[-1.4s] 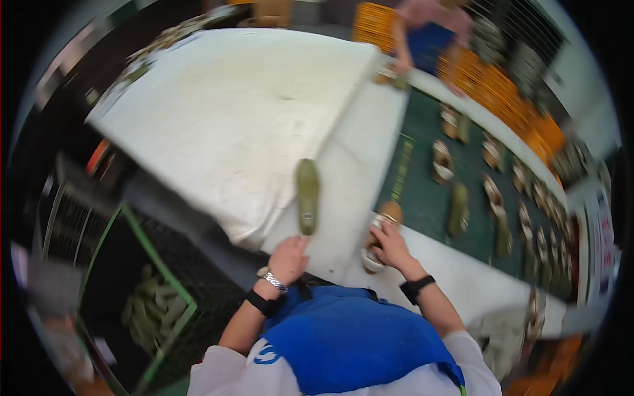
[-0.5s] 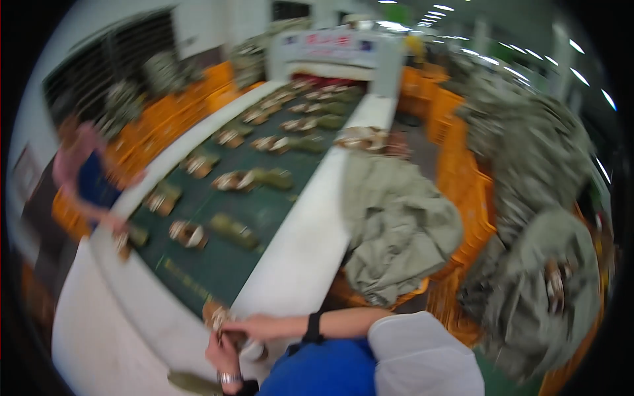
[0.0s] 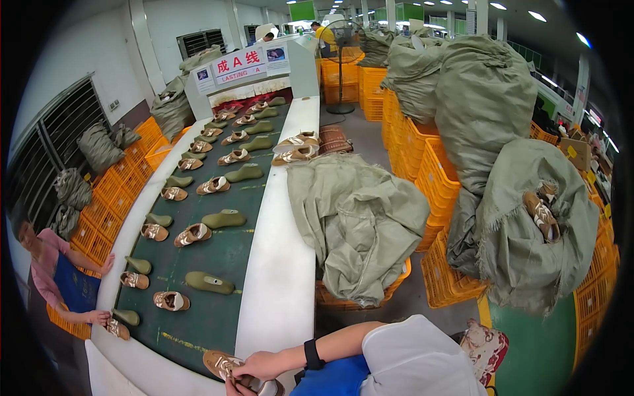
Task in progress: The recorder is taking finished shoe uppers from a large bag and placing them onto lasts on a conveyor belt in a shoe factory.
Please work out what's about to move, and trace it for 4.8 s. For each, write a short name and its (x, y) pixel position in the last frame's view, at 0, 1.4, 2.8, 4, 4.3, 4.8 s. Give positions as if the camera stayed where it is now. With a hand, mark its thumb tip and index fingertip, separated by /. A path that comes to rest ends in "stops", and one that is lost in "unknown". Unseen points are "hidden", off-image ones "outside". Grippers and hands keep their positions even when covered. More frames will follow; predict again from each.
brown and white shoe upper: (233, 369) (266, 337) (163, 335) (171, 343) stops
green shoe last: hidden outside (202, 326) stops
empty crumpled green sack: (357, 223) (357, 223) (357, 223) (361, 220) (357, 217) (342, 222)
left hand: (238, 383)/(229, 375) outside (225, 384)/(216, 379) (366, 294)/(353, 272) (365, 294)/(339, 276) (364, 295)/(341, 284)
right hand: (252, 376)/(238, 378) (279, 338)/(261, 332) (174, 350)/(164, 345) (403, 240)/(400, 220) (384, 216)/(386, 193) (373, 225)/(373, 210)

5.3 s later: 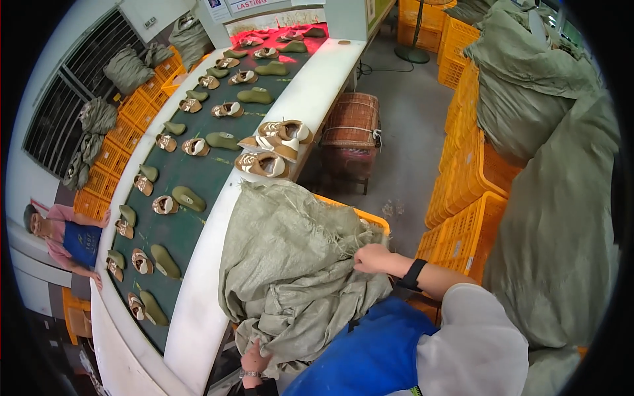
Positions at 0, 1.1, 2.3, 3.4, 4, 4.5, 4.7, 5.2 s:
full green sack of shoe uppers: (515, 54) (515, 54) (515, 54) (549, 103) (544, 99) (522, 62) (468, 23) (393, 12)
yellow sole-shaped tag with string: hidden hidden (519, 3) (534, 21) outside hidden hidden hidden
left hand: (273, 355)/(255, 336) (272, 250)/(260, 240) (432, 45)/(437, 41) (457, 35)/(463, 38) (511, 44)/(512, 51) (503, 28)/(504, 30) (488, 11)/(490, 14) (450, 22)/(441, 24)
right hand: (355, 272)/(356, 264) (397, 137)/(393, 137) (446, 76)/(445, 77) (533, 29)/(542, 33) outside/(531, 1) outside outside outside

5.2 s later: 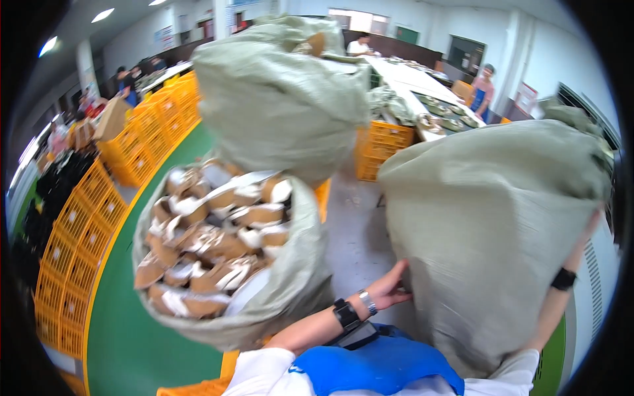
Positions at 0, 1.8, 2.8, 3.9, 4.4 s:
full green sack of shoe uppers: (485, 238) (387, 61) (399, 93) (403, 82) (400, 88)
yellow sole-shaped tag with string: hidden (422, 42) (426, 77) (405, 66) (387, 66)
left hand: (404, 260)/(414, 268) (390, 71)/(390, 73) (375, 67)/(380, 65) (377, 71)/(386, 70) (402, 59)/(409, 55)
right hand: (572, 183)/(564, 169) (426, 40)/(424, 37) (436, 92)/(437, 93) (406, 84)/(411, 84) (415, 76)/(422, 75)

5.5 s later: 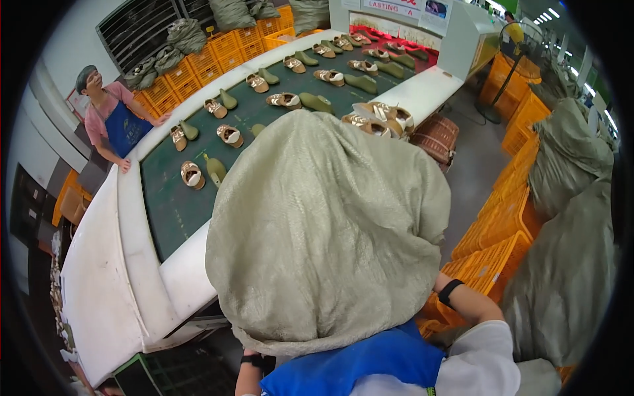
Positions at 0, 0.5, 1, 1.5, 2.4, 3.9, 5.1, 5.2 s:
full green sack of shoe uppers: (327, 233) (309, 209) (302, 194) (303, 166) (318, 219) (307, 214) (310, 227) (305, 229)
left hand: (274, 323)/(266, 306) (193, 271)/(192, 259) (219, 132)/(231, 137) (221, 142)/(230, 144) (236, 176)/(245, 176) (258, 310)/(233, 288) (244, 310)/(246, 288) (229, 307)/(219, 291)
right hand: (423, 292)/(411, 272) (452, 105)/(434, 98) (350, 129)/(357, 123) (347, 73)/(340, 84) (397, 158)/(390, 166) (356, 138)/(344, 121) (305, 322)/(285, 304) (304, 326)/(277, 315)

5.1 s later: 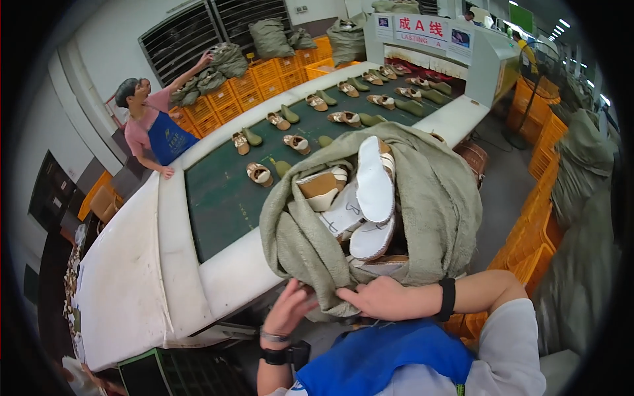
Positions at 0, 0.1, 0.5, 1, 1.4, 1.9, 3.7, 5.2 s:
full green sack of shoe uppers: (371, 218) (367, 219) (369, 228) (370, 233) (369, 226) (386, 216) (375, 236) (361, 245)
brown and white shoe upper: hidden hidden hidden hidden hidden hidden (343, 217) (398, 192)
left hand: (304, 294)/(306, 275) (288, 292)/(277, 277) (264, 262)/(255, 253) (292, 292)/(294, 283) (286, 286)/(287, 279) (337, 177)/(344, 145) (295, 301)/(283, 286) (270, 272)/(264, 245)
right hand: (361, 308)/(344, 290) (359, 313)/(334, 301) (359, 330)/(333, 313) (436, 313)/(435, 294) (435, 299)/(433, 279) (445, 203)/(467, 164) (469, 217)/(459, 219) (420, 229)/(422, 207)

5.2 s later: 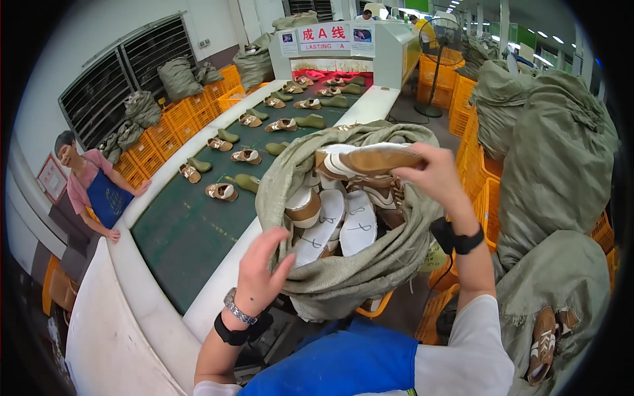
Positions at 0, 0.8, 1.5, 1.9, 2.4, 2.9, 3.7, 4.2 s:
full green sack of shoe uppers: (347, 218) (347, 218) (347, 218) (347, 218) (347, 218) (346, 215) (323, 231) (323, 231)
brown and white shoe upper: (369, 160) (200, 305) (196, 304) (196, 317) (161, 307) stops
brown and white shoe upper: (319, 228) (314, 233) (154, 203) (202, 303) (182, 320) stops
brown and white shoe upper: (302, 206) (302, 206) hidden hidden hidden (309, 206) (304, 255) (291, 270)
left hand: (297, 260)/(285, 233) (197, 314)/(194, 309) (199, 316)/(195, 311) (207, 335)/(192, 329) (234, 301)/(232, 286) (282, 238)/(275, 219) (301, 279)/(301, 244) (276, 274)/(281, 260)
right hand: (402, 175)/(398, 157) (321, 252)/(347, 254) (229, 261)/(216, 244) (231, 326)/(223, 326) (349, 246)/(343, 215) (313, 213)/(326, 195) (341, 289)/(336, 283) (339, 280)/(343, 274)

